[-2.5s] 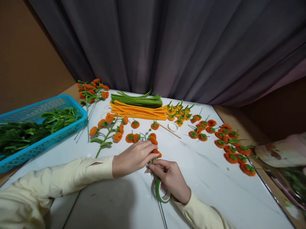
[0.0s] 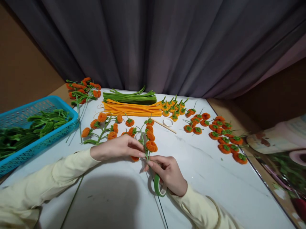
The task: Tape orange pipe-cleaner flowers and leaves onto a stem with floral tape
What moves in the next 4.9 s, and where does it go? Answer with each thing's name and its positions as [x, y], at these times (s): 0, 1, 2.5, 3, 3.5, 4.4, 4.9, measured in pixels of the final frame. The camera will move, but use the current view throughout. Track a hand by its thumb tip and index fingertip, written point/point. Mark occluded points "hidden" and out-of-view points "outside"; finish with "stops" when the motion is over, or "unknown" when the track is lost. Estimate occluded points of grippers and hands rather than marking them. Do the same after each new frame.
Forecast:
orange pipe-cleaner flower stem: [147, 148] [147, 147] [147, 157] [148, 164] [152, 164] [148, 146] [150, 143]
green floral tape roll: [160, 184] [162, 185] [167, 199] [169, 212] [170, 207] [172, 198] [165, 190]
left hand: [146, 154]/[145, 156] [151, 155]/[147, 159] [149, 179]/[142, 179] [151, 191]/[144, 188] [155, 184]/[153, 179] [152, 156]/[153, 157] [156, 154]/[152, 155]
right hand: [148, 161]/[144, 170] [148, 161]/[147, 169] [148, 186]/[151, 188] [140, 185]/[145, 204] unknown

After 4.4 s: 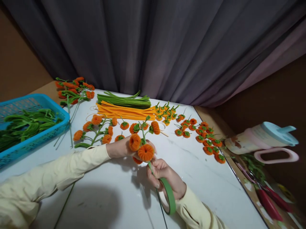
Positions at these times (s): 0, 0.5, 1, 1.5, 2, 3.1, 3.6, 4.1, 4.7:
orange pipe-cleaner flower stem: [145, 149] [146, 146] [147, 149] [146, 153] [146, 154] [146, 158] [156, 165] [170, 152] [168, 126]
green floral tape roll: [167, 196] [160, 189] [159, 189] [166, 196] [162, 195] [165, 200] [170, 203] [176, 205] [175, 173]
left hand: [150, 157]/[150, 159] [152, 156]/[147, 157] [153, 161]/[144, 163] [153, 162]/[148, 166] [153, 163]/[149, 167] [151, 170]/[154, 171] [164, 191]/[164, 188] [168, 166]/[166, 167] [167, 138]/[167, 141]
right hand: [150, 171]/[150, 178] [150, 162]/[146, 172] [161, 176]/[154, 179] [150, 167]/[149, 180] [149, 172]/[150, 181] [150, 174]/[158, 187] unknown

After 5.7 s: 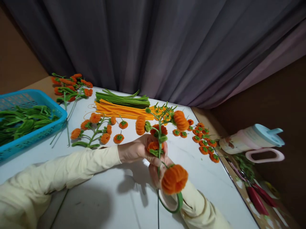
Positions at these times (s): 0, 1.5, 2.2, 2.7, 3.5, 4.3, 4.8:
orange pipe-cleaner flower stem: [161, 148] [152, 142] [149, 141] [151, 142] [151, 143] [153, 147] [158, 151]
green floral tape roll: [170, 198] [157, 190] [154, 188] [156, 186] [158, 185] [164, 182] [165, 192]
left hand: [161, 166]/[163, 154] [160, 150]/[159, 149] [158, 150]/[157, 150] [155, 144]/[152, 145] [157, 154]/[149, 157] [159, 161]/[154, 162] [162, 168]/[159, 166]
right hand: [154, 165]/[156, 168] [152, 160]/[156, 173] [149, 160]/[151, 172] [151, 157]/[150, 168] [150, 157]/[152, 171] [151, 166]/[151, 173] [151, 179]/[152, 185]

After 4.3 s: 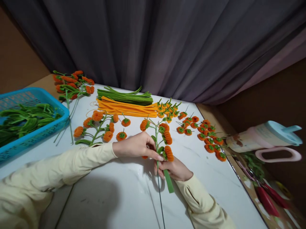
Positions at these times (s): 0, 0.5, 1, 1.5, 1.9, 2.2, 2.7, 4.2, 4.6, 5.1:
orange pipe-cleaner flower stem: [157, 145] [163, 149] [161, 149] [162, 148] [161, 146] [156, 147] [156, 147] [154, 149] [153, 149] [152, 145]
green floral tape roll: [169, 181] [170, 192] [166, 190] [169, 190] [169, 188] [167, 188] stops
left hand: [163, 160]/[158, 160] [167, 168]/[163, 166] [168, 166]/[165, 167] [162, 165]/[163, 164] [156, 155]/[161, 157] [147, 153]/[153, 148] [158, 157]/[165, 151] [163, 164]/[168, 159] [163, 165]/[168, 164] [162, 152]/[166, 155]
right hand: [155, 165]/[155, 172] [156, 179]/[157, 185] [158, 174]/[159, 181] [157, 175]/[161, 179] [158, 172]/[161, 177] [155, 172]/[157, 178] [156, 177]/[157, 179] [161, 171]/[162, 182] [161, 162]/[158, 180] [156, 175]/[156, 178]

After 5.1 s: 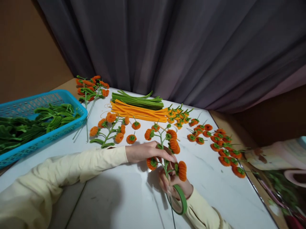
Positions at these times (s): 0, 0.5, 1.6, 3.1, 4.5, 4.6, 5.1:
left hand: [175, 160]/[179, 164] [178, 172]/[177, 168] [153, 164]/[157, 162] [145, 152]/[150, 158] [144, 156]/[152, 160] stops
right hand: [167, 184]/[166, 187] [163, 180]/[165, 185] [167, 176]/[168, 185] [165, 176]/[167, 184] [165, 174]/[166, 184] stops

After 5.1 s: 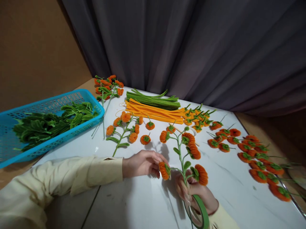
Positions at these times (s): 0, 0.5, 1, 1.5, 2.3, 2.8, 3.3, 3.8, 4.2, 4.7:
orange pipe-cleaner flower stem: [182, 159] [182, 159] [182, 159] [182, 160] [181, 159] [181, 159] [181, 157] [175, 157] [167, 156] [165, 158]
green floral tape roll: [197, 212] [197, 212] [197, 212] [197, 212] [197, 212] [197, 212] [198, 210] [195, 207] [184, 209] [179, 212]
left hand: [160, 160]/[168, 167] [160, 160]/[168, 166] [160, 159]/[167, 166] [160, 160]/[167, 165] [159, 159]/[167, 165] [159, 159]/[167, 165] [160, 156]/[173, 154] [161, 155]/[171, 150] [155, 159]/[166, 154] [158, 146]/[159, 153]
right hand: [182, 185]/[184, 195] [183, 184]/[183, 196] [183, 186]/[183, 196] [183, 187]/[184, 195] [182, 187]/[185, 194] [183, 187]/[184, 193] [185, 178]/[184, 186] [176, 173]/[179, 187] [168, 174]/[170, 187] [166, 173]/[164, 185]

